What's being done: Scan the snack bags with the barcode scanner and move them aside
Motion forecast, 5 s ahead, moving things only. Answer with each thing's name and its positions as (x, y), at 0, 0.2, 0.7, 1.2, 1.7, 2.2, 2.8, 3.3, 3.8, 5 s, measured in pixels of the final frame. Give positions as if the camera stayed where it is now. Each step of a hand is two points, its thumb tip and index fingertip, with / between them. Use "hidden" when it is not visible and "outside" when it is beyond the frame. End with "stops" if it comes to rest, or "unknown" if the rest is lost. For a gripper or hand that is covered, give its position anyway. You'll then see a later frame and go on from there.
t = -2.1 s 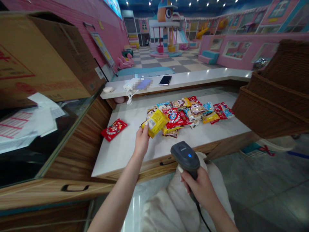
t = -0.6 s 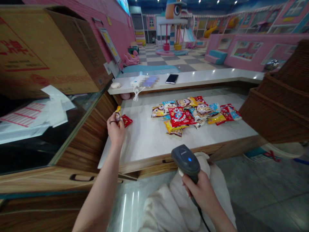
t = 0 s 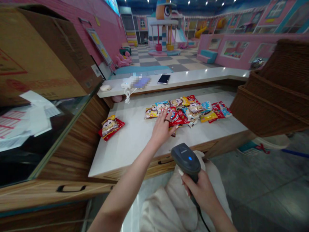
dark gray barcode scanner: (186, 160) (188, 159) (186, 158) (170, 160) (170, 161) (175, 161) (179, 161) (183, 159) (178, 157) (179, 158)
red snack bag: (177, 117) (176, 117) (154, 120) (143, 134) (142, 134) (112, 120) (106, 121) stops
yellow snack bag: (165, 127) (165, 127) (165, 127) (165, 127) (165, 127) (165, 127) (165, 127) (159, 123) (151, 136) (119, 127)
left hand: (177, 127)/(175, 114) (179, 125)/(177, 114) (147, 122)/(152, 118) (131, 135)/(139, 131) (131, 135)/(139, 132) (119, 124)/(109, 115) (162, 132)/(160, 119) (158, 127)/(157, 120) (150, 136)/(151, 134) (126, 132)/(120, 123)
right hand: (180, 173)/(182, 179) (182, 173)/(184, 180) (180, 172)/(182, 177) (167, 174)/(169, 179) (168, 174)/(168, 177) (171, 175)/(173, 179) (175, 176)/(177, 180) (178, 173)/(179, 177) (173, 171)/(175, 175) (174, 171)/(175, 176)

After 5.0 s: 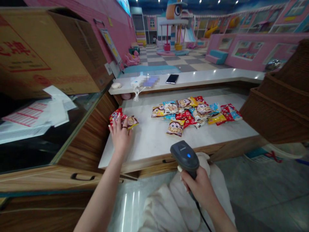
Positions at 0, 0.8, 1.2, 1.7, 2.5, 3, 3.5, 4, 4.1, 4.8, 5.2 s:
dark gray barcode scanner: (185, 157) (196, 158) (192, 157) (185, 155) (187, 156) (189, 157) (190, 157) (190, 157) (190, 157) (184, 155) (184, 155)
yellow snack bag: (176, 128) (181, 125) (169, 129) (168, 131) (163, 129) (131, 115) stops
blue snack bag: (170, 107) (170, 107) (170, 107) (170, 107) (170, 107) (170, 107) (172, 107) (167, 111) (164, 119) (167, 133) (167, 133)
left hand: (133, 128)/(129, 119) (177, 134)/(178, 124) (162, 129)/(163, 127) (161, 129)/(161, 129) (156, 127)/(157, 128) (139, 120)/(135, 112) (174, 115)/(173, 104) (165, 115)/(164, 109) (158, 120)/(160, 117) (160, 131)/(161, 129) (159, 130)/(161, 129)
right hand: (180, 169)/(181, 174) (190, 170)/(191, 177) (186, 168)/(188, 176) (181, 168)/(182, 172) (182, 168)/(185, 175) (183, 170)/(186, 175) (185, 169)/(186, 173) (185, 169)/(186, 173) (185, 169)/(186, 173) (180, 167)/(181, 172) (181, 168)/(181, 172)

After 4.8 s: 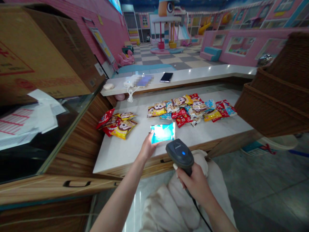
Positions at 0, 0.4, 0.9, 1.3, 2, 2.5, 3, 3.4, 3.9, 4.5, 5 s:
dark gray barcode scanner: (181, 155) (181, 155) (180, 155) (179, 155) (183, 156) (185, 156) (187, 156) (187, 156) (182, 155) stops
blue snack bag: (163, 133) (163, 133) (162, 133) (161, 133) (133, 118) (124, 116) stops
yellow snack bag: (157, 110) (157, 110) (157, 110) (157, 110) (157, 110) (157, 110) (159, 107) (155, 107) (158, 128) stops
left hand: (156, 132)/(157, 129) (155, 130)/(158, 129) (158, 133)/(157, 130) (157, 134)/(157, 131) (138, 123)/(133, 113) (139, 120)/(128, 107) (160, 115)/(161, 105) (153, 113)/(153, 110) (153, 129)/(153, 127) stops

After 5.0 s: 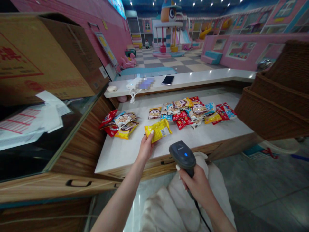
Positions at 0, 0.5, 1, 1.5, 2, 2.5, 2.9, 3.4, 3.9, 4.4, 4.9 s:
dark gray barcode scanner: (183, 157) (183, 157) (183, 157) (182, 156) (185, 157) (182, 158) (176, 156) (177, 157) (181, 157) (183, 157) (186, 157)
yellow snack bag: (158, 130) (157, 130) (113, 126) (114, 123) stops
yellow snack bag: (155, 113) (155, 113) (155, 113) (155, 113) (153, 112) (156, 129) (159, 132) (158, 132) (123, 124) (125, 119) (126, 121)
left hand: (154, 131)/(154, 130) (153, 131)/(153, 129) (129, 130)/(116, 121) (149, 123)/(146, 110) (155, 118)/(153, 111) (147, 129)/(151, 128) (152, 132)/(154, 129) (152, 131)/(155, 129) (131, 133)/(124, 122) (134, 129)/(126, 117) (168, 123)/(167, 110)

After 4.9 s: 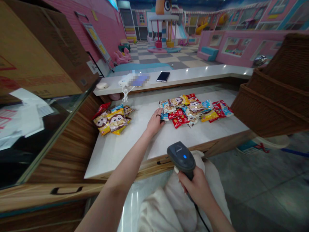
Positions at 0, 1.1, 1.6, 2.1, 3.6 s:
blue snack bag: (164, 117) (152, 129) (149, 129) (116, 114) (112, 116)
yellow snack bag: (179, 101) (179, 101) (179, 101) (179, 101) (152, 126)
left hand: (164, 122)/(163, 109) (144, 129)/(147, 129) (142, 130)/(144, 132) (123, 118)/(114, 111) (147, 127)/(149, 126)

